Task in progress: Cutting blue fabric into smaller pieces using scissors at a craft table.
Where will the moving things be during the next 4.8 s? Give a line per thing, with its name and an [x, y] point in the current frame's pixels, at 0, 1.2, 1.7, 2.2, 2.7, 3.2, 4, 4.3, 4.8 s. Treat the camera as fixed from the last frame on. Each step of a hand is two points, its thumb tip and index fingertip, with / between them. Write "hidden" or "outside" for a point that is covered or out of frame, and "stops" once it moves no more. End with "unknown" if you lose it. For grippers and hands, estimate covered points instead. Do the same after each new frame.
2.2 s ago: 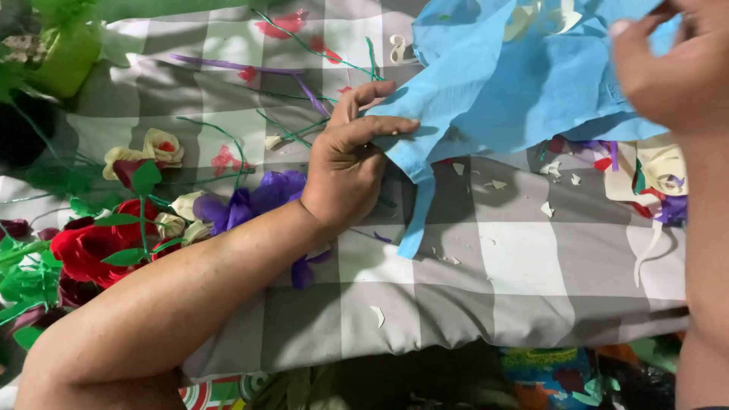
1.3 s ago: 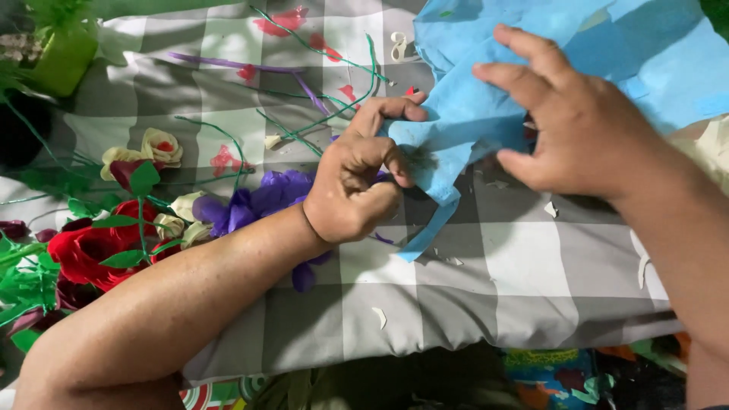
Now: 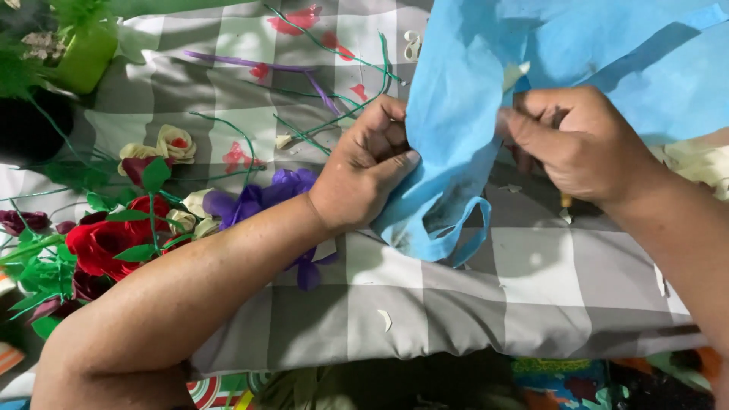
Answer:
light blue fabric piece: [456, 114] [425, 125] [423, 127] [423, 126] [446, 133] [454, 134] [458, 121] [462, 116] [459, 115]
yellow-handled scissors: [566, 202] [515, 166] [537, 159] [566, 135] [521, 176] [520, 184] [497, 195] [484, 194] [486, 204]
cream fabric scrap: [515, 75] [462, 46] [470, 50] [473, 52] [505, 88] [514, 99] [513, 119] hidden hidden
left hand: [415, 153]/[413, 132] [407, 158]/[414, 98] [409, 162]/[411, 93] [411, 162]/[405, 92] [420, 182]/[437, 112] [426, 194]/[448, 118] [433, 199]/[454, 133] [439, 204]/[457, 135] [446, 217]/[456, 136]
right hand: [503, 114]/[522, 159] [542, 179]/[535, 163] [565, 160]/[551, 160] [591, 164]/[556, 122] [549, 190]/[517, 185] [553, 196]/[523, 189] [523, 211]/[496, 207] [513, 214]/[483, 201] [486, 214]/[469, 211]

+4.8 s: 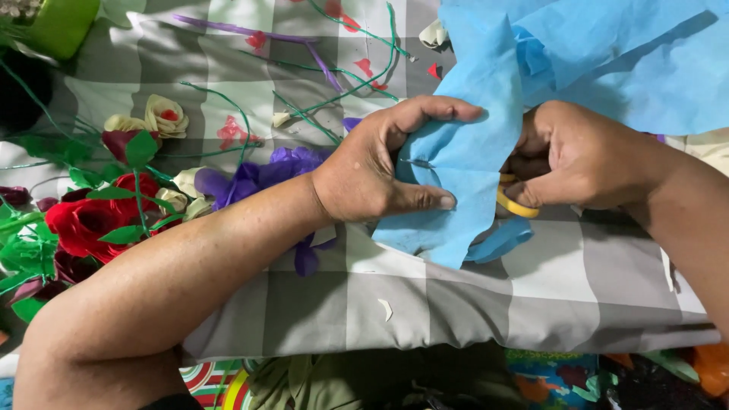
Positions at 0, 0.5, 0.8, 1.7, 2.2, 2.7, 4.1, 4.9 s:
light blue fabric piece: [478, 91] [480, 87] [487, 90] [467, 76] [449, 78] [463, 106] [480, 145] [473, 145]
yellow-handled scissors: [501, 191] [506, 200] [468, 175] [537, 117] stops
blue fabric offcut with strap: hidden hidden [449, 231] [452, 214] hidden hidden hidden hidden
cream fabric scrap: hidden hidden hidden [528, 95] [515, 98] [529, 97] [588, 87] [588, 87]
left hand: [457, 204]/[472, 115] [453, 204]/[468, 111] [456, 213]/[475, 116] [438, 150]/[448, 78] [412, 111]/[436, 71] [416, 128]/[419, 110] [419, 101]/[428, 97] [406, 94]/[423, 110]
right hand: [498, 201]/[479, 198] [491, 207]/[459, 179] [480, 207]/[458, 182] [480, 194]/[499, 201] unknown

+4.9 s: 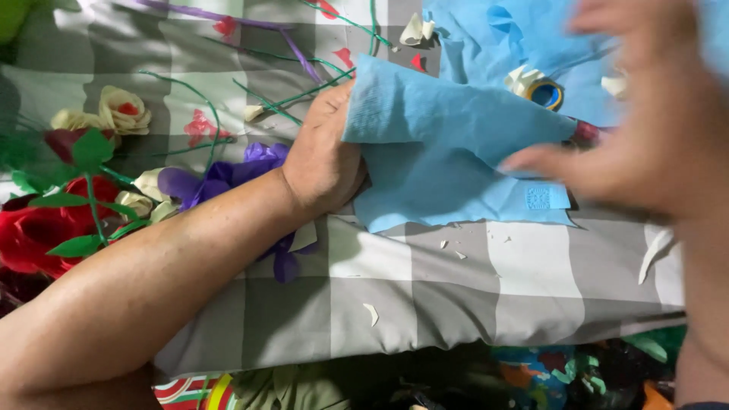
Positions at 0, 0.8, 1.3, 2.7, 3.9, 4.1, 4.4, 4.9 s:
light blue fabric piece: [456, 148] [483, 142] [464, 140] [511, 202] [519, 231] stops
large blue fabric sheet: [524, 40] [524, 40] [524, 40] hidden [588, 32] [589, 30] [585, 24] [522, 10]
left hand: [385, 92]/[403, 109] [379, 89]/[402, 112] [364, 99]/[340, 123] [395, 195]/[416, 195] [408, 246]/[414, 243] stops
right hand: [522, 155]/[587, 23] [643, 16]/[613, 48] [590, 98]/[550, 61] unknown

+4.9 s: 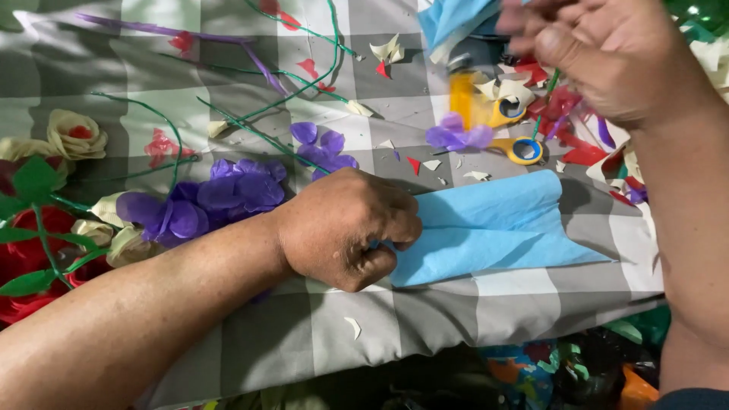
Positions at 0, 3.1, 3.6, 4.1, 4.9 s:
light blue fabric piece: [484, 230] [457, 149] [440, 139] [386, 125] [448, 125]
large blue fabric sheet: [461, 20] [528, 12] stops
small dark metal tool: hidden hidden [668, 94] [556, 104] hidden
left hand: [376, 251]/[382, 246] [344, 73]/[355, 63] [307, 71]/[302, 78] [273, 82]/[272, 88] [287, 144]/[325, 78]

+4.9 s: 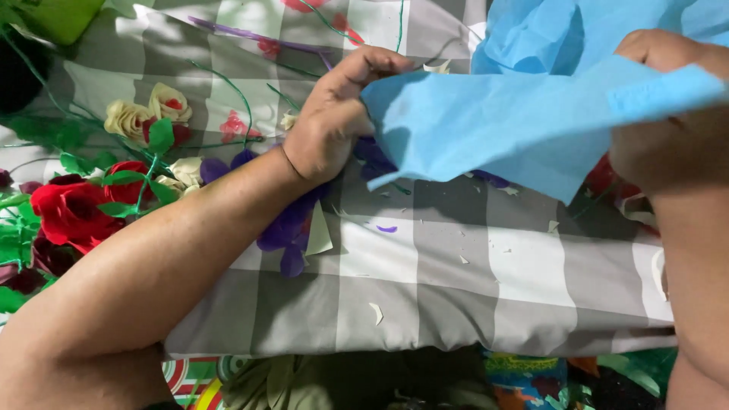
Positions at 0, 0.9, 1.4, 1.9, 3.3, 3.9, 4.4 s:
light blue fabric piece: [501, 125] [495, 108] [486, 114] [471, 115] [513, 131] [481, 178] [448, 173]
small dark metal tool: hidden hidden hidden [672, 134] [701, 110] [611, 150] [545, 180]
left hand: [362, 124]/[404, 73] [369, 53]/[345, 92] [370, 52]/[369, 78] [375, 54]/[375, 52] [410, 94]/[415, 58] [480, 198]/[484, 152] [477, 171]/[455, 161]
right hand: [634, 94]/[630, 107] [608, 63]/[649, 61] [581, 122]/[591, 65] [559, 104]/[580, 111] [631, 63]/[638, 77] [563, 119]/[563, 131] [487, 173]/[505, 148]

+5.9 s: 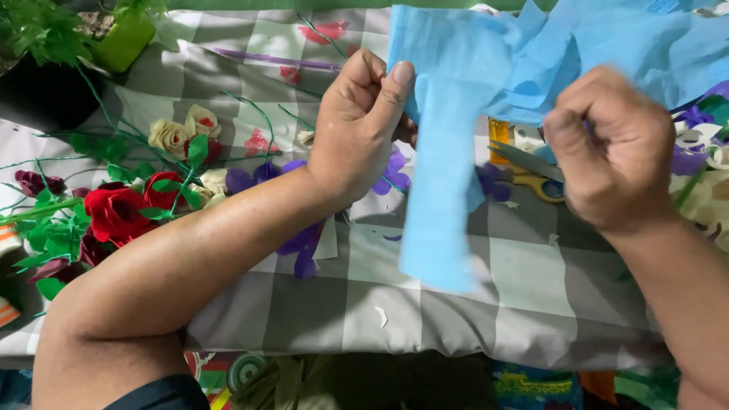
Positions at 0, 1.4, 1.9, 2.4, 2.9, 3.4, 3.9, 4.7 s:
light blue fabric piece: [447, 125] [450, 130] [462, 117] [484, 111] [473, 161] [470, 169] [525, 132] [507, 121]
left hand: [408, 72]/[388, 98] [355, 25]/[351, 60] [408, 75]/[388, 103] [408, 75]/[394, 96] [460, 149]/[442, 108] [460, 146]/[433, 185] [461, 168]/[463, 159] [440, 143]/[442, 144]
right hand: [551, 117]/[568, 134] [502, 186]/[480, 186] [467, 203]/[511, 206] [508, 150]/[537, 88] [527, 131]/[522, 119] [507, 163]/[476, 135] [579, 91]/[568, 54] [509, 132]/[520, 101]

